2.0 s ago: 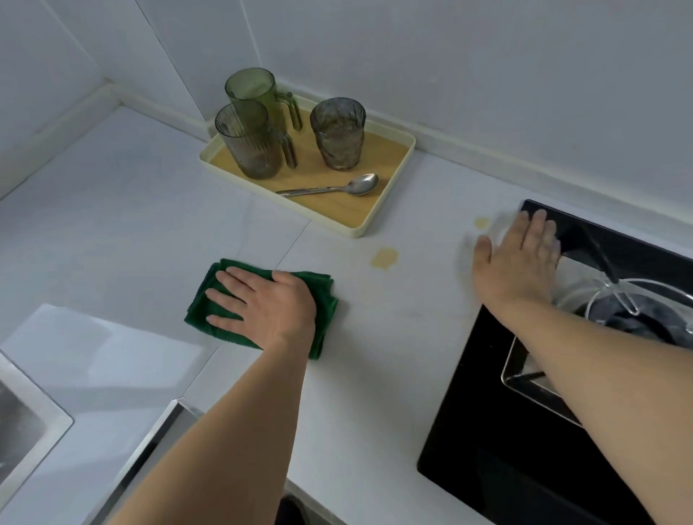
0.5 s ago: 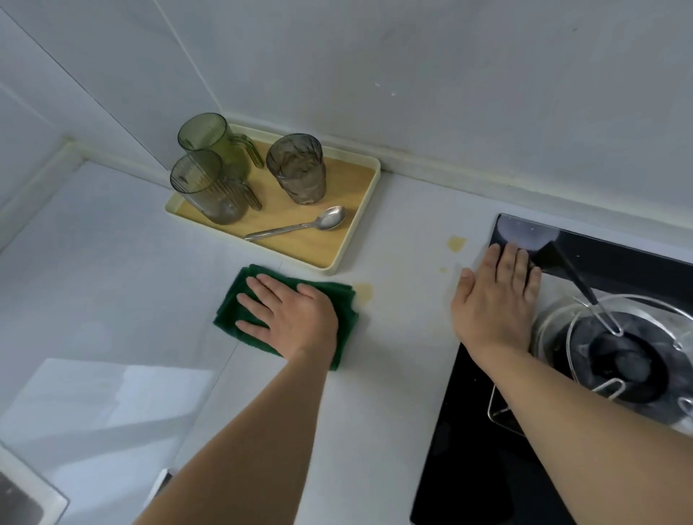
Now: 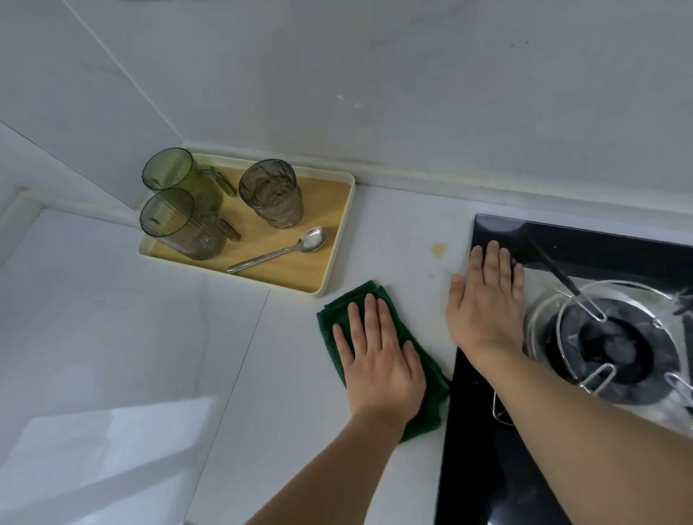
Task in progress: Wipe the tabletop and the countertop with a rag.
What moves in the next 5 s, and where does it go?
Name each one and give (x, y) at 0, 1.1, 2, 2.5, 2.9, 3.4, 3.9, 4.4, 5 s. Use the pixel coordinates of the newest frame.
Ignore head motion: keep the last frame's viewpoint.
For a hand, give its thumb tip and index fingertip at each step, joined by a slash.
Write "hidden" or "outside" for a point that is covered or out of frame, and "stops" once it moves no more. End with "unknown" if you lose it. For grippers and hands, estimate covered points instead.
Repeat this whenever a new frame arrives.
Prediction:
green rag: (383, 360) (384, 277) (400, 273) (414, 287) (423, 302) (433, 242) (443, 249) (425, 520) outside
left hand: (405, 342)/(376, 303) (413, 275)/(408, 233) (430, 271)/(431, 229) (447, 284)/(444, 241) (458, 302)/(459, 257) (465, 239)/(472, 202) (434, 256)/(425, 251) (396, 516)/(435, 504) outside
right hand: (461, 274)/(485, 247) (459, 274)/(485, 247) (475, 373)/(498, 274) (473, 374)/(498, 272) (473, 371)/(499, 272) (472, 368)/(500, 272) (501, 355)/(515, 290) (498, 524)/(489, 411) outside

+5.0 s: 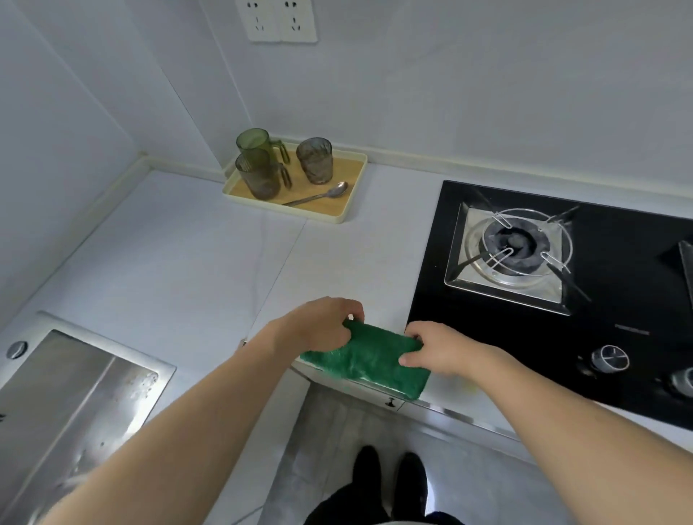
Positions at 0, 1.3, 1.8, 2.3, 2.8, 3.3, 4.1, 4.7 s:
green rag: (366, 357) (461, 388) (499, 404) (502, 408) (468, 390) (588, 435) (647, 452) outside
left hand: (340, 326)/(362, 323) (416, 399)/(431, 364) (457, 406)/(470, 375) (468, 420)/(470, 382) (427, 400)/(433, 362) (545, 447)/(541, 400) (598, 469)/(605, 440) outside/(666, 423)
right hand: (397, 360)/(403, 350) (492, 407)/(465, 374) (555, 429)/(513, 399) (548, 426)/(516, 394) (512, 426)/(483, 380) (662, 474)/(606, 428) outside/(656, 436) outside

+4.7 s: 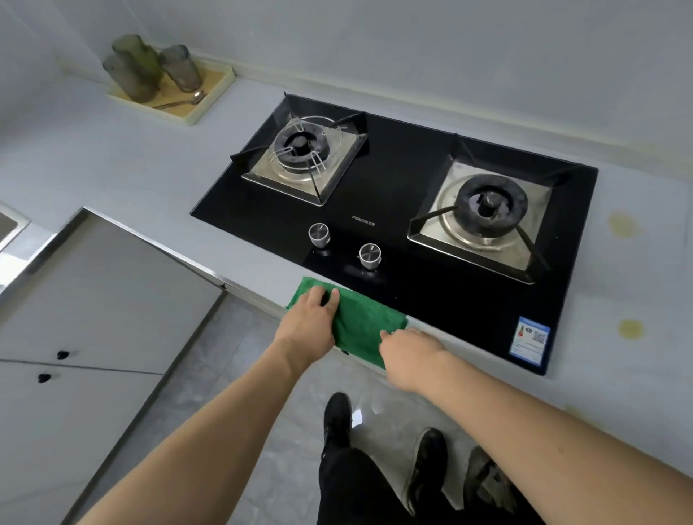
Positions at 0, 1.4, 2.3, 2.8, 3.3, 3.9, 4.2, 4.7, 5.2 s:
green rag: (348, 322) (415, 347) (503, 396) (589, 430) (596, 428) (610, 418) (612, 398) (614, 358) (634, 375)
left hand: (327, 321)/(334, 281) (366, 339)/(393, 309) (458, 388)/(470, 364) (544, 436)/(549, 411) (573, 440)/(581, 405) (589, 439)/(603, 401) (575, 399)/(604, 369) (579, 355)/(606, 329) (654, 347)/(605, 323)
right hand: (401, 357)/(386, 342) (452, 367)/(417, 335) (560, 427)/(510, 388) (662, 461)/(599, 429) (622, 453)/(636, 405) (654, 422)/(649, 376) (653, 405)/(659, 366) (644, 375)/(657, 336) outside

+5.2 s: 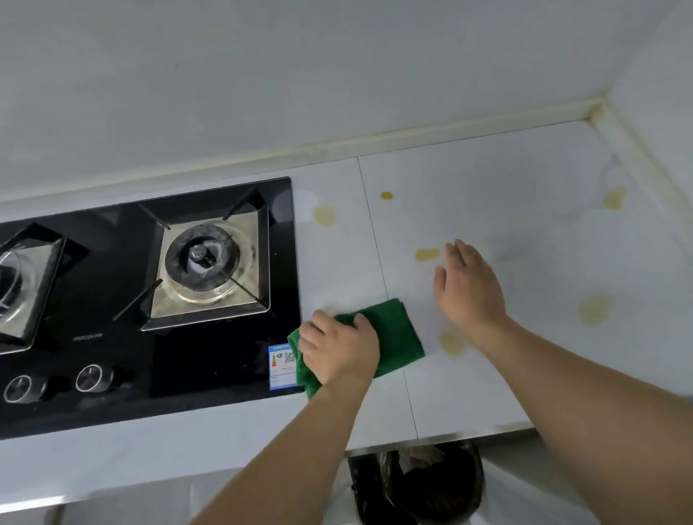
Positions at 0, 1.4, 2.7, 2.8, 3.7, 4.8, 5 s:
green rag: (357, 346) (347, 301) (332, 236) (331, 226) (346, 197) (349, 194) (352, 192)
left hand: (355, 317)/(324, 314) (346, 271)/(309, 284) (340, 198)/(308, 212) (342, 189)/(308, 203) (375, 180)/(357, 162) (377, 177)/(358, 157) (378, 176)/(360, 157)
right hand: (442, 267)/(452, 244) (468, 259)/(487, 234) (471, 214)/(482, 191) (472, 214)/(483, 190) (474, 214)/(482, 191) (470, 216)/(480, 199) (470, 216)/(481, 198)

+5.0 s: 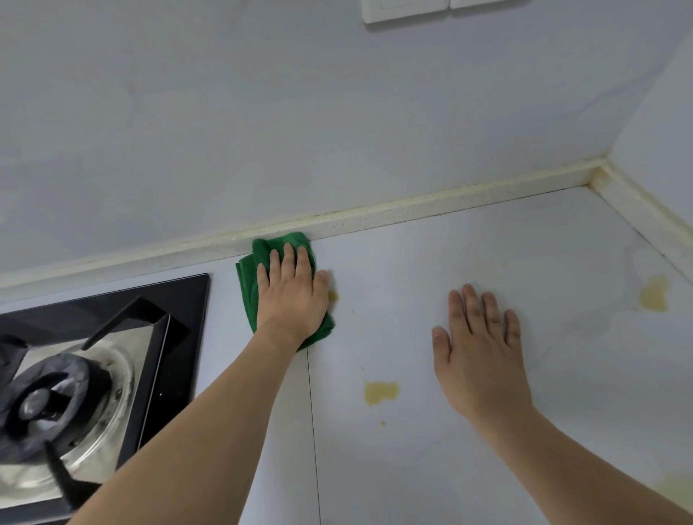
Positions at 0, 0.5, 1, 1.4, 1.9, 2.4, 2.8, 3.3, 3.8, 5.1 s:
green rag: (285, 292) (314, 286) (372, 273) (374, 271) (374, 270) (374, 274) (403, 269) (423, 263) (444, 259) (484, 247)
left hand: (318, 271)/(297, 245) (351, 264)/(328, 239) (413, 254)/(390, 227) (416, 253)/(393, 226) (426, 251)/(394, 225) (415, 265)/(392, 226) (447, 260)/(423, 221) (464, 256)/(439, 218) (488, 252)/(461, 213) (534, 244)/(502, 205)
right hand: (443, 328)/(459, 296) (446, 325)/(460, 291) (470, 320)/(490, 293) (497, 312)/(512, 290) (512, 306)/(535, 275) (510, 307)/(531, 282) (511, 310)/(533, 289) (511, 307)/(535, 281) (512, 307)/(535, 284) (662, 334)/outside

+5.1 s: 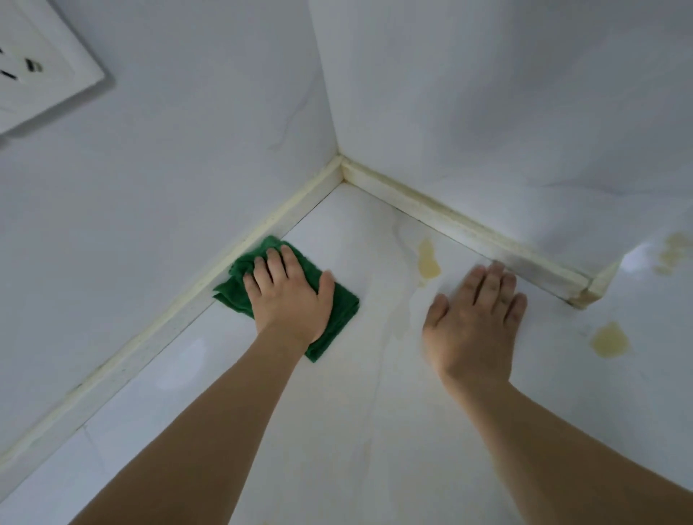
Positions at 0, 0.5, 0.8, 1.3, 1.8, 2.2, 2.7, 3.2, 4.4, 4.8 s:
green rag: (287, 297) (340, 240) (359, 219) (364, 221) (369, 228) (369, 225) (383, 231) (406, 243) (401, 265) (388, 285)
left hand: (324, 271)/(280, 245) (376, 220)/(334, 197) (395, 204)/(348, 185) (400, 206)/(355, 189) (390, 213)/(348, 185) (393, 208)/(352, 181) (415, 219)/(367, 192) (435, 230)/(388, 200) (437, 246)/(387, 216) (427, 270)/(381, 232)
right hand: (444, 299)/(488, 272) (447, 300)/(489, 277) (446, 299)/(488, 275) (445, 297)/(486, 269) (445, 300)/(487, 276) (444, 300)/(485, 274) (487, 306)/(515, 262) (504, 318)/(515, 268) (490, 311)/(513, 269) (489, 313)/(512, 271)

